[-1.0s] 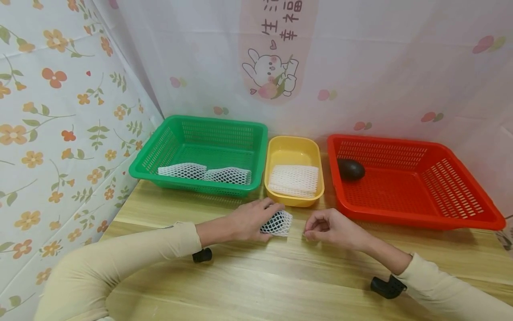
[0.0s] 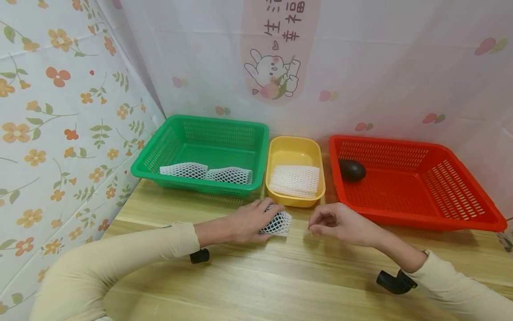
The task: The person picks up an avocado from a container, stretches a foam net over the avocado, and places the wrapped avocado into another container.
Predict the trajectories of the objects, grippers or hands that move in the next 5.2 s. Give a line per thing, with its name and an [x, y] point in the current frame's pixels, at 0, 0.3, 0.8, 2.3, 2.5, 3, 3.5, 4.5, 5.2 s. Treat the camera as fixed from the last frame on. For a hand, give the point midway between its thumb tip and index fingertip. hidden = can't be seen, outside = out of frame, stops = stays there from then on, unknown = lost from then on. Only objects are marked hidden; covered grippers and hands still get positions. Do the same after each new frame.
avocado wrapped in foam net: [270, 222] [271, 221] [273, 220] [252, 179] [247, 174] [234, 168] [222, 157] [222, 149] [229, 151]
left hand: [282, 223] [280, 221] [282, 222] [261, 182] [257, 177] [242, 169] [229, 159] [231, 152] [237, 154]
right hand: [314, 232] [317, 227] [322, 222] [358, 190] [362, 189] [366, 188] [368, 184] [377, 173] [369, 171]

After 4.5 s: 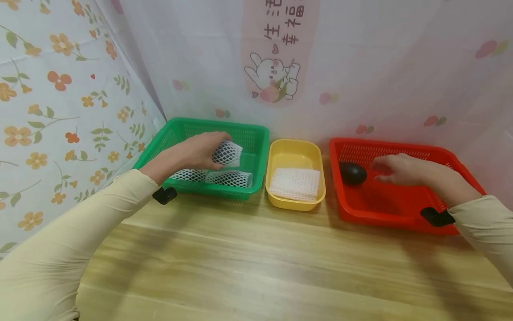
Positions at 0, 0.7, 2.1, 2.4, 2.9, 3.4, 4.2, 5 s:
avocado wrapped in foam net: [221, 152] [229, 154] [239, 160] [241, 161] [242, 162] [236, 162] stops
left hand: [230, 155] [236, 157] [249, 158] [250, 158] [251, 161] [258, 154] [284, 202] [280, 201]
right hand: [377, 176] [370, 174] [366, 172] [363, 172] [357, 172] stops

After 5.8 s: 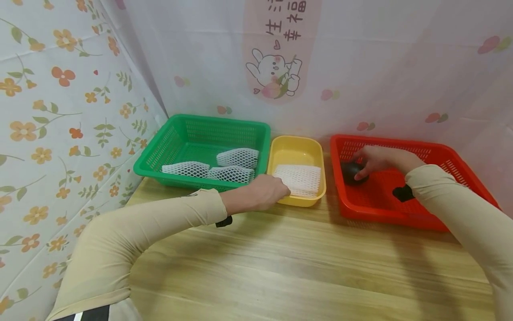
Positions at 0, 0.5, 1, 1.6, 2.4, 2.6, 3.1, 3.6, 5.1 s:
dark green avocado: [355, 172] [358, 172] [362, 168] [367, 164] [368, 156] [365, 157] [348, 168] [338, 182] [315, 216]
right hand: [355, 172] [363, 172] [365, 170] [371, 166] [372, 159] [368, 159] [353, 174] [342, 186] [320, 220]

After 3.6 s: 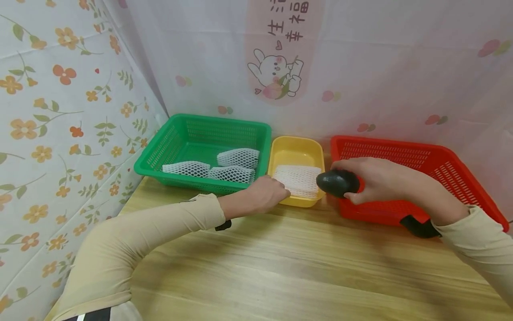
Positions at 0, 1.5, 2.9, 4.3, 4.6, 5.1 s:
dark green avocado: [338, 183] [316, 217] [308, 233] stops
left hand: [283, 197] [283, 198] [284, 198] [297, 187] [298, 182] [303, 177]
right hand: [343, 187] [320, 221] [311, 235] stops

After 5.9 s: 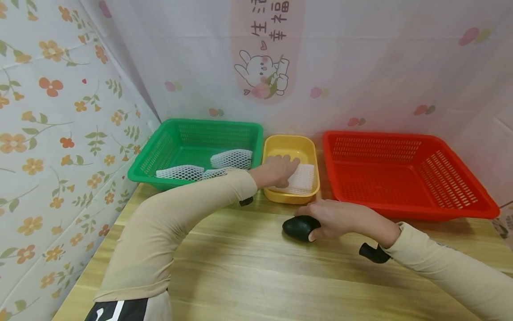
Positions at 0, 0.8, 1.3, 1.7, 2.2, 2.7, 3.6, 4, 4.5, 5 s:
white foam net sleeve: [296, 176] [297, 179] [296, 175] [295, 165] [291, 167] [285, 178] [267, 211] [256, 222] [254, 227] [250, 242]
left hand: [295, 174] [298, 179] [296, 169] [296, 161] [290, 164] [280, 175] [271, 210] [266, 217] [265, 223] [273, 224]

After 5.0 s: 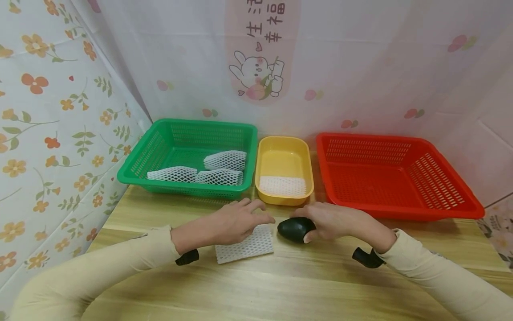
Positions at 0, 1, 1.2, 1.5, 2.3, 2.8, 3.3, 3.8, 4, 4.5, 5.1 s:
dark green avocado: [297, 230] [297, 230] [297, 230] [297, 230] [298, 229] [298, 229] [298, 229] [298, 228] [294, 227] [289, 224] [286, 220]
white foam net sleeve: [244, 245] [242, 248] [237, 248] [235, 248] [250, 235] [248, 232] [241, 235] [247, 233] [251, 233] [258, 229] [260, 223]
left hand: [268, 226] [268, 241] [265, 240] [261, 239] [269, 224] [272, 224] [267, 226] [269, 226] [271, 227] [274, 228] [279, 228]
right hand: [301, 231] [301, 231] [301, 231] [301, 231] [302, 231] [301, 231] [301, 231] [301, 230] [298, 229] [293, 227] [290, 224]

